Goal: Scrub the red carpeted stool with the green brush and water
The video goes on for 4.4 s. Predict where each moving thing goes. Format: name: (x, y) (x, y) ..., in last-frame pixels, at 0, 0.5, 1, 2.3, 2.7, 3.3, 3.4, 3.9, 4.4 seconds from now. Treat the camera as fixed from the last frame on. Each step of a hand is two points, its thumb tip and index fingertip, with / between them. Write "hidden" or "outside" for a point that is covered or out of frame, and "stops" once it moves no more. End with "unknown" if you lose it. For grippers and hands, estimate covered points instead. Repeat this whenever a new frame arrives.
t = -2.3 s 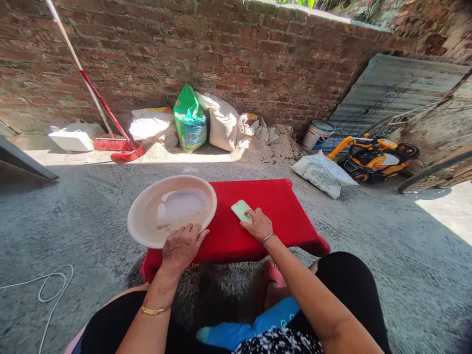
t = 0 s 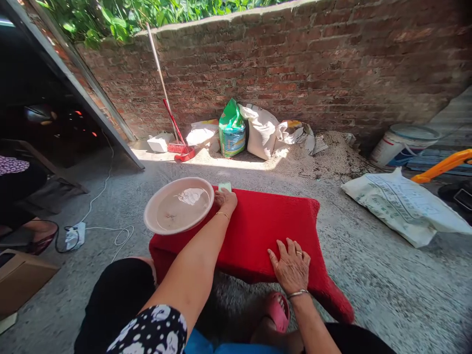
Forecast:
light green scrub brush: (225, 190) (304, 204) (271, 193) (314, 207) (284, 205) (231, 201) (249, 201) (293, 200) (316, 207)
left hand: (232, 193)/(225, 189) (306, 211)/(299, 205) (278, 201)/(270, 193) (319, 215)/(311, 207) unknown

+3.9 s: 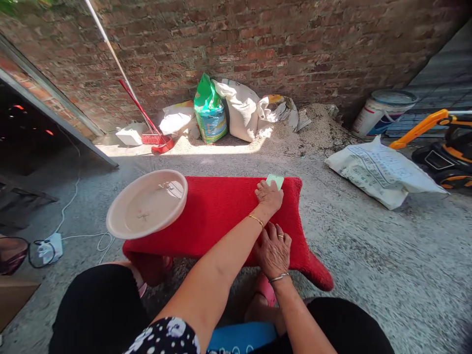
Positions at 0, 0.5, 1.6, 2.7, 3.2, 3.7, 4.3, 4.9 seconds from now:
light green scrub brush: (274, 183) (297, 187) (213, 200) (227, 268) (224, 261) (207, 207) (212, 202) (230, 201)
left hand: (282, 191)/(274, 183) (299, 196)/(294, 187) (219, 206)/(211, 199) (219, 284)/(223, 270) (203, 257)/(210, 235) (194, 246)/(196, 228) (201, 243)/(203, 226) (202, 239)/(205, 222)
right hand: (259, 238)/(261, 229) (257, 238)/(260, 229) (255, 236)/(262, 227) (227, 283)/(227, 259) (220, 273)/(224, 259) (200, 215)/(211, 207) (206, 210)/(217, 201) (225, 208)/(233, 200)

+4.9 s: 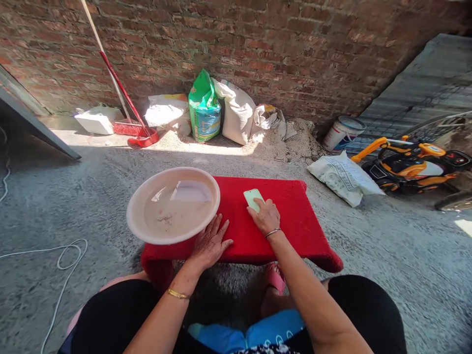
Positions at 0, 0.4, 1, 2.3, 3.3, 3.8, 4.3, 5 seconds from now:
light green scrub brush: (254, 200) (288, 202) (310, 217) (322, 243) (236, 264) (332, 256) (277, 214) (273, 202)
right hand: (250, 207)/(255, 199) (283, 207)/(289, 201) (304, 223)/(310, 217) (314, 248)/(320, 242) (239, 276)/(239, 260) (320, 258)/(334, 255) (275, 224)/(279, 215) (271, 210)/(275, 202)

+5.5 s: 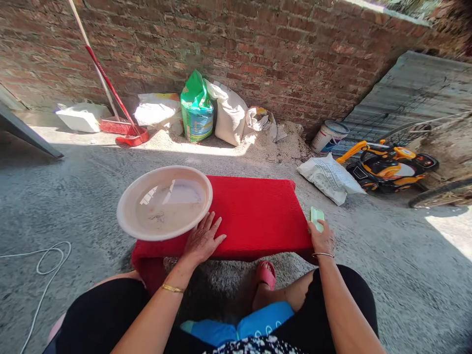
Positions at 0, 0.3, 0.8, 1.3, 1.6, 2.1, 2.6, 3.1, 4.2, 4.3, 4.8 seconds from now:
light green scrub brush: (317, 218) (320, 219) (290, 219) (283, 220) (249, 229) (235, 229) (205, 232) hidden (246, 232) (228, 236) (274, 238)
left hand: (222, 235)/(220, 218) (223, 237)/(221, 220) (231, 246)/(228, 228) (208, 263)/(211, 240) (184, 261)/(187, 245) (133, 239)/(141, 241) (123, 233)/(135, 227) (114, 230)/(115, 216) (183, 222)/(181, 219) stops
right hand: (309, 221)/(316, 221) (313, 219)/(318, 221) (284, 224)/(290, 221) (275, 226)/(281, 220) (243, 237)/(249, 231) (237, 226)/(241, 223) (202, 235)/(206, 237) unknown

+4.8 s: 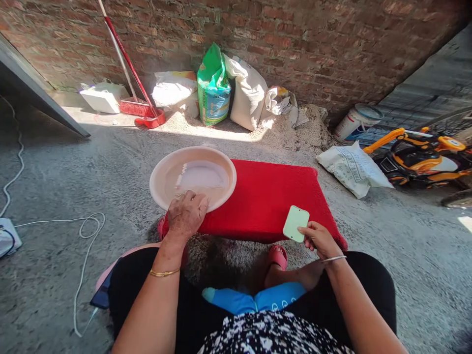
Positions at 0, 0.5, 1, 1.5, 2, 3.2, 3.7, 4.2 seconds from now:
light green scrub brush: (296, 223) (250, 233) (317, 233) (254, 209) (330, 218) (316, 206) (273, 213) (338, 219)
right hand: (294, 227)/(303, 230) (254, 237)/(260, 236) (319, 237)/(324, 240) (256, 210)/(261, 212) (331, 219)/(333, 223) (317, 210)/(322, 212) (276, 215)/(280, 217) (339, 218)/(346, 223)

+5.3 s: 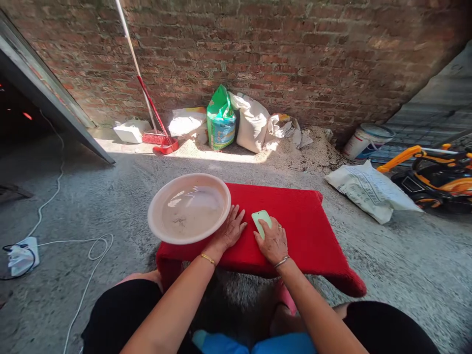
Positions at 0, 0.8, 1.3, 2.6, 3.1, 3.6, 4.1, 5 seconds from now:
light green scrub brush: (262, 222) (309, 210) (256, 200) (304, 199) (255, 186) (240, 181) (311, 189) (228, 188)
right hand: (256, 232)/(259, 220) (306, 217)/(304, 212) (255, 207)/(255, 202) (299, 204)/(301, 200) (252, 193)/(253, 189) (239, 188)/(240, 184) (306, 193)/(308, 190) (229, 193)/(227, 191)

